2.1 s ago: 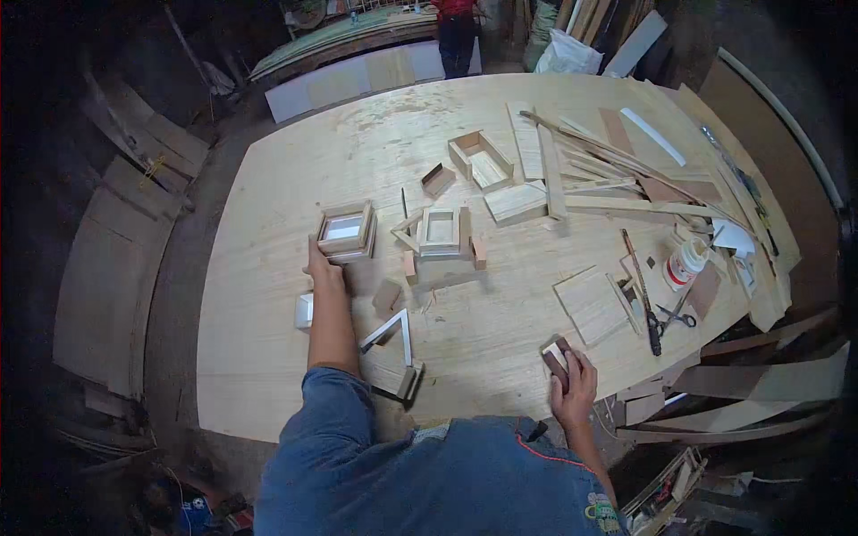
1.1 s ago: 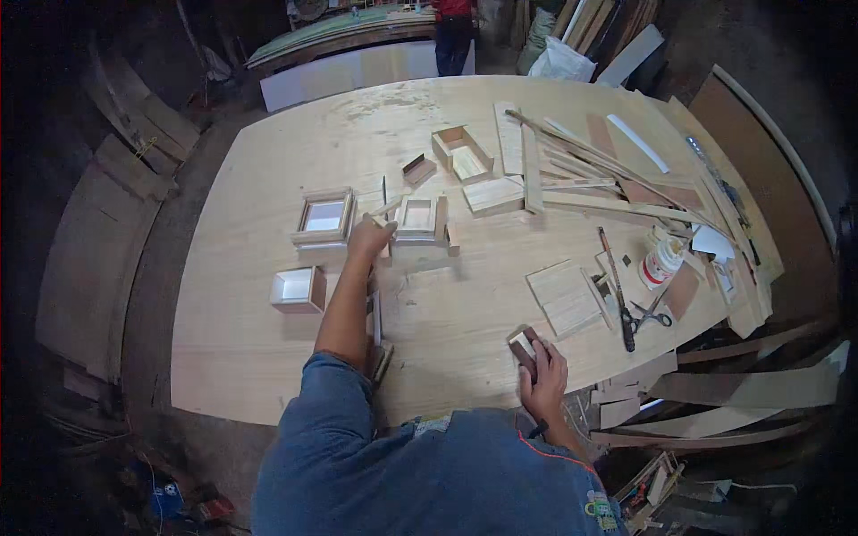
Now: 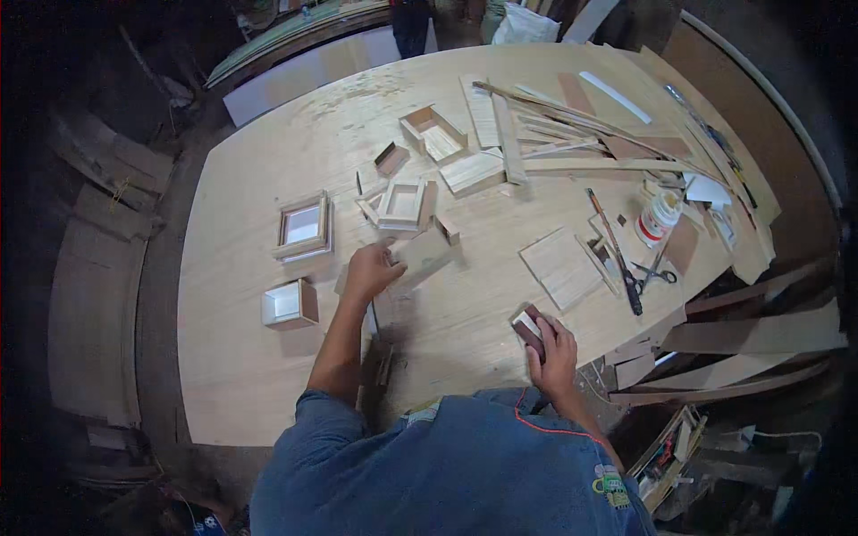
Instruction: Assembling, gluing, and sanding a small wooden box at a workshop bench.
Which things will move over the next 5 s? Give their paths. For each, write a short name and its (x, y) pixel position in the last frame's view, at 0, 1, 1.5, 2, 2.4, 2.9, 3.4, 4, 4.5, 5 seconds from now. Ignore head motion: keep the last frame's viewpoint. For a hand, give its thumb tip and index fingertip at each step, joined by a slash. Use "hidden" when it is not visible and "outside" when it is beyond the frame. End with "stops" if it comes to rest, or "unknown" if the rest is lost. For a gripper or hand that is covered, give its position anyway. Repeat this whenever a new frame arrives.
dark red sanding block: (530, 326) (606, 325) (659, 307) (589, 339) (625, 298) (620, 292) stops
white-topped wooden piece with short legs: (424, 253) (509, 284) (532, 297) (537, 301) (523, 311) (530, 316) (542, 331) stops
pale wooden plank with a knot: (605, 233) (605, 233) (605, 233) (605, 233) (605, 233) (605, 233) (613, 232) (553, 266) (539, 294) (543, 297)
left hand: (401, 269)/(390, 244) (496, 266)/(503, 276) (528, 277)/(533, 285) (520, 287)/(525, 285) (515, 304)/(514, 291) (490, 346)/(499, 297) (499, 353)/(524, 314) (497, 357)/(493, 295) (500, 350)/(487, 289) (500, 351)/(488, 294)
right hand: (534, 350)/(545, 319) (550, 338)/(568, 311) (559, 315)/(572, 280) (525, 349)/(525, 325) (583, 310)/(597, 287) (619, 265)/(635, 239) (617, 255)/(628, 238) (575, 278)/(573, 267) (557, 299)/(556, 285) (562, 312)/(555, 299)

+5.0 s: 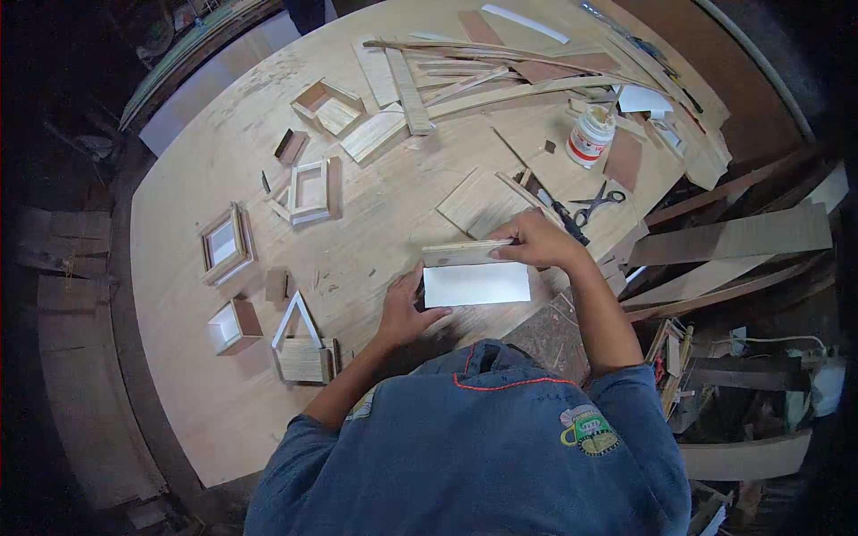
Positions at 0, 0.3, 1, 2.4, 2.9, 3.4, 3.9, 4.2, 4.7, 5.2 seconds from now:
pale wooden plank with a knot: (469, 252) (469, 254) (471, 257) (476, 257) (474, 257) (475, 255) (476, 254) (477, 256) (482, 271) (478, 258)
right hand: (500, 259)/(491, 247) (499, 259)/(490, 245) (499, 258)/(485, 245) (514, 311)/(512, 252) (515, 310)/(511, 258) (513, 311)/(515, 252) (513, 264)/(510, 242) (515, 259)/(510, 245) (522, 279)/(517, 260) (509, 263)/(510, 252)

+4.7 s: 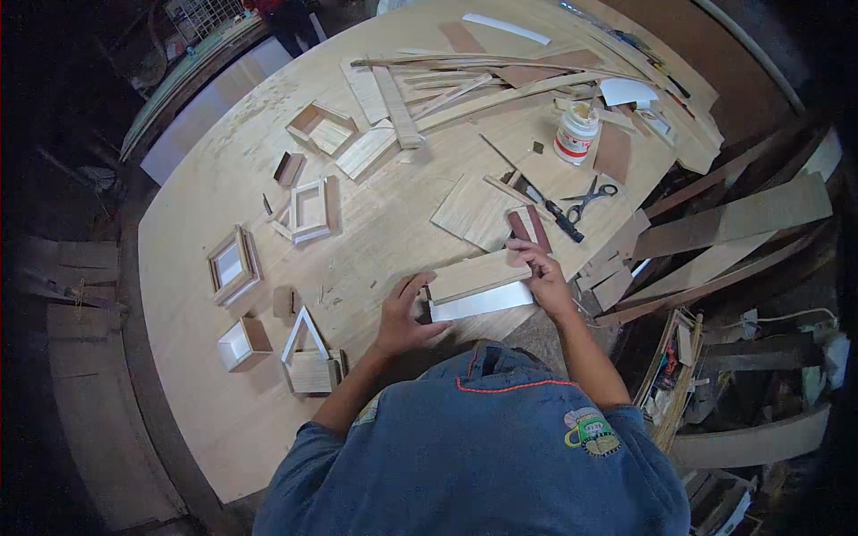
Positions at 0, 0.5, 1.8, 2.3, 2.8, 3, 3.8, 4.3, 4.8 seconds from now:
white-topped wooden piece with short legs: (481, 301) (478, 290) (468, 286) (470, 287) (467, 286) (468, 287) (468, 292) (466, 293) (476, 287)
pale wooden plank with a knot: (479, 275) (474, 263) (491, 178) (487, 170) (479, 173) stops
reddish-brown plywood panel: (613, 154) (613, 154) (613, 154) (613, 154) (613, 154) (613, 154) (616, 148) (639, 163) (475, 234)
left hand: (445, 323)/(431, 276) (444, 320)/(423, 269) (438, 319)/(421, 273) (439, 319)/(422, 274) (437, 318)/(419, 276) (440, 319)/(422, 275) (437, 326)/(419, 283) (431, 327)/(416, 285) (444, 318)/(416, 262)
right hand: (520, 281)/(513, 261) (506, 266)/(506, 255) (518, 182)/(518, 172) (511, 190)/(512, 176) (500, 201)/(498, 172) (496, 196)/(496, 173) (595, 170)/(612, 167) (660, 201)/(651, 192) (536, 231)/(525, 222)

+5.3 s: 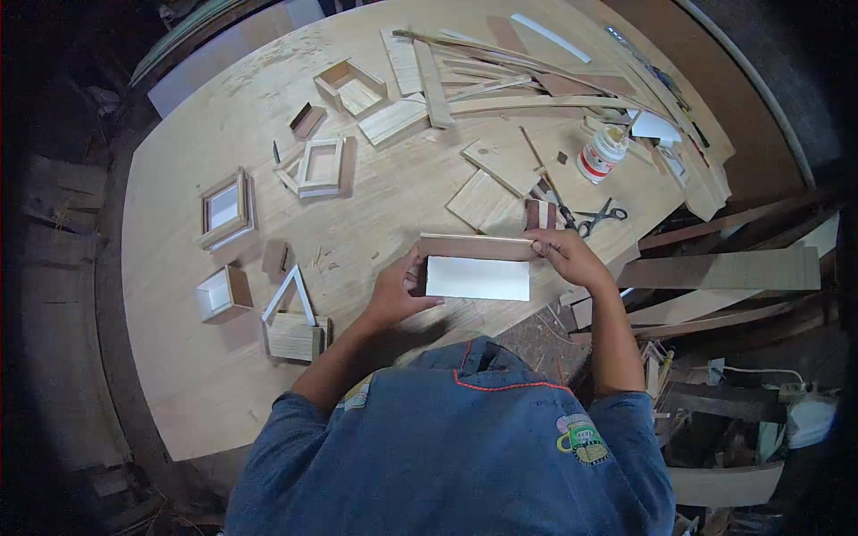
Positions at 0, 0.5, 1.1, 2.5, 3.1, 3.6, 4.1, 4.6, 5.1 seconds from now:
white-topped wooden piece with short legs: (477, 279) (476, 279) (477, 279) (479, 281) (471, 257) (424, 239) (156, 263) (173, 298) (178, 292)
reddish-brown plywood panel: (479, 248) (478, 252) (479, 249) (501, 192) (470, 211) stops
left hand: (439, 303)/(419, 241) (435, 302)/(422, 245) (437, 303)/(422, 244) (438, 303)/(430, 254) (431, 276)/(425, 257) (387, 274)/(378, 255) (170, 294)/(166, 302) (192, 312)/(187, 329) (192, 325)/(167, 339)
right hand: (536, 247)/(526, 236) (534, 259)/(524, 248) (534, 262)/(524, 252) (535, 210)/(529, 211) (526, 229)/(525, 223) (533, 253)/(532, 256) stops

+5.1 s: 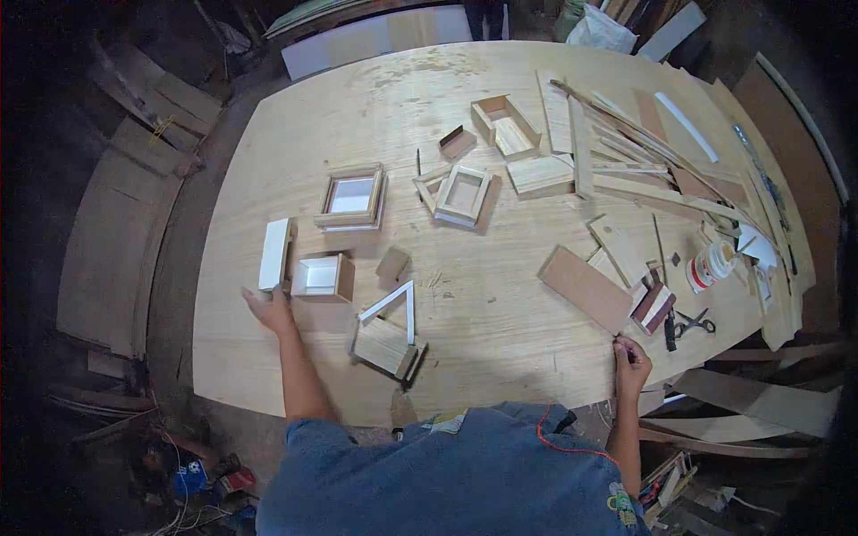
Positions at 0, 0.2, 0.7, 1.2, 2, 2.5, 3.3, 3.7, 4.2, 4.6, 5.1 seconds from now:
reddish-brown plywood panel: (586, 288) (586, 288) (586, 288) (586, 288) (586, 288) (586, 288) (583, 287) (566, 267) (533, 255) stops
open three-sided wooden box: (504, 126) (504, 126) (504, 126) (504, 126) (503, 129) (560, 277) (554, 341) (547, 337) (553, 348) (543, 333) (522, 326)
left hand: (274, 286)/(242, 288) (297, 250)/(253, 234) (456, 273)/(460, 244) (461, 170)/(450, 144) (481, 129)/(478, 105) (534, 244)/(557, 221) (516, 380)/(537, 352) (519, 370)/(526, 356) (516, 361)/(529, 352) (505, 340)/(501, 300) (507, 344)/(497, 283)
right hand: (619, 346)/(619, 340) (621, 349)/(619, 341) (622, 349)/(620, 343) (618, 351)/(618, 346) (613, 357)/(613, 353) (613, 341)/(614, 338) (601, 338)/(609, 320) (579, 302)/(584, 284) (614, 274)/(631, 251) (597, 301)/(597, 297) (590, 318)/(600, 301)

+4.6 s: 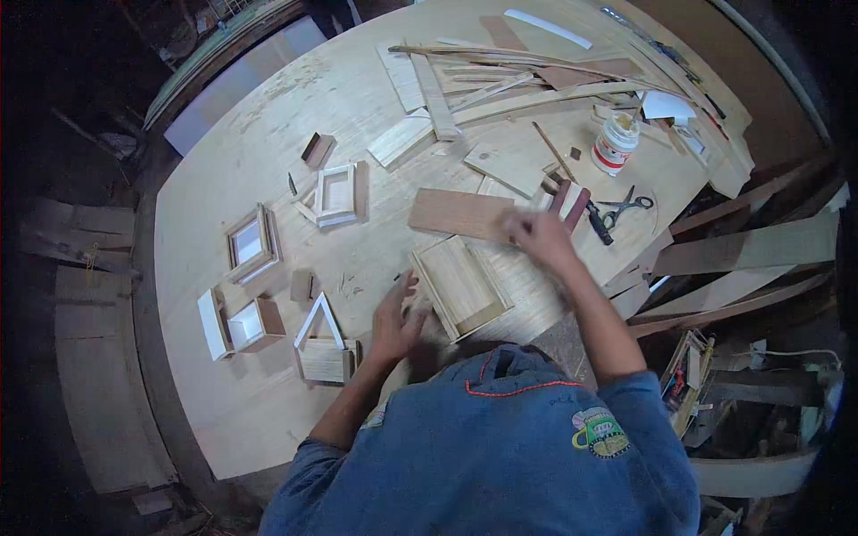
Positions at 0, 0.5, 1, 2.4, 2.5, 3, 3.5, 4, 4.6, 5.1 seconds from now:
pale wooden plank with a knot: (504, 167) (504, 167) (498, 163) (486, 267) (484, 268) (490, 278) (503, 282) (506, 276) (502, 284) (490, 279)
open three-sided wooden box: (460, 285) (434, 288) (429, 286) (446, 291) (446, 289) (446, 297) (443, 296) (437, 285) (441, 285) (448, 288)
left hand: (428, 307)/(409, 272) (430, 310)/(396, 258) (422, 326)/(379, 284) (444, 344)/(414, 300) (445, 344)/(416, 301) (445, 350)/(417, 304) (442, 349)/(413, 302) (414, 325)/(394, 280) (413, 324)/(406, 289) (431, 340)/(417, 300)
right hand: (509, 231)/(509, 227) (505, 250)/(509, 230) (506, 183)/(516, 153) (501, 295)/(505, 259) (502, 299)/(503, 261) (507, 312)/(505, 276) (528, 303)/(524, 276) (526, 294)/(523, 270) (518, 311)/(515, 285) (506, 304)/(507, 273)

